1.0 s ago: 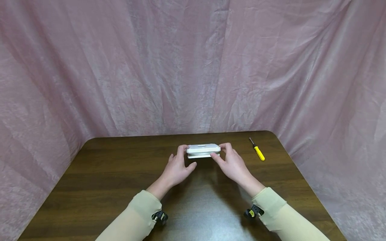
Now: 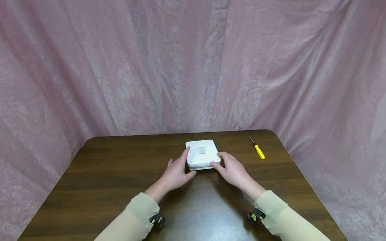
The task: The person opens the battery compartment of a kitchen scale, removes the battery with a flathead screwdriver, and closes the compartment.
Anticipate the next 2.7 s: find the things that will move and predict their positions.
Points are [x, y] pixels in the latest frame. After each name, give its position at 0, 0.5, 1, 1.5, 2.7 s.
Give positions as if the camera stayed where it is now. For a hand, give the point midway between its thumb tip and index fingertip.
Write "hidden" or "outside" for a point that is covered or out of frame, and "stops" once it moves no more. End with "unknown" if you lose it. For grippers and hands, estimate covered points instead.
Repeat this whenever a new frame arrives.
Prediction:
left hand: [191, 159] [192, 163] [192, 164] [191, 163] [189, 149]
right hand: [213, 158] [213, 162] [213, 163] [212, 164] [211, 172]

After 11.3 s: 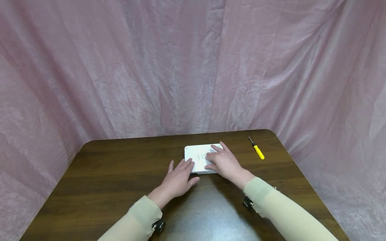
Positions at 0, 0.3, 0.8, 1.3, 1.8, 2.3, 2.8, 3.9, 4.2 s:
small white battery cover: [205, 164] [205, 164] [205, 164] [205, 163] [205, 164] [204, 162] [204, 160] [212, 156] [220, 154]
right hand: [204, 164] [204, 164] [204, 164] [204, 162] [205, 165] [205, 164] [204, 161] [213, 156] [221, 154]

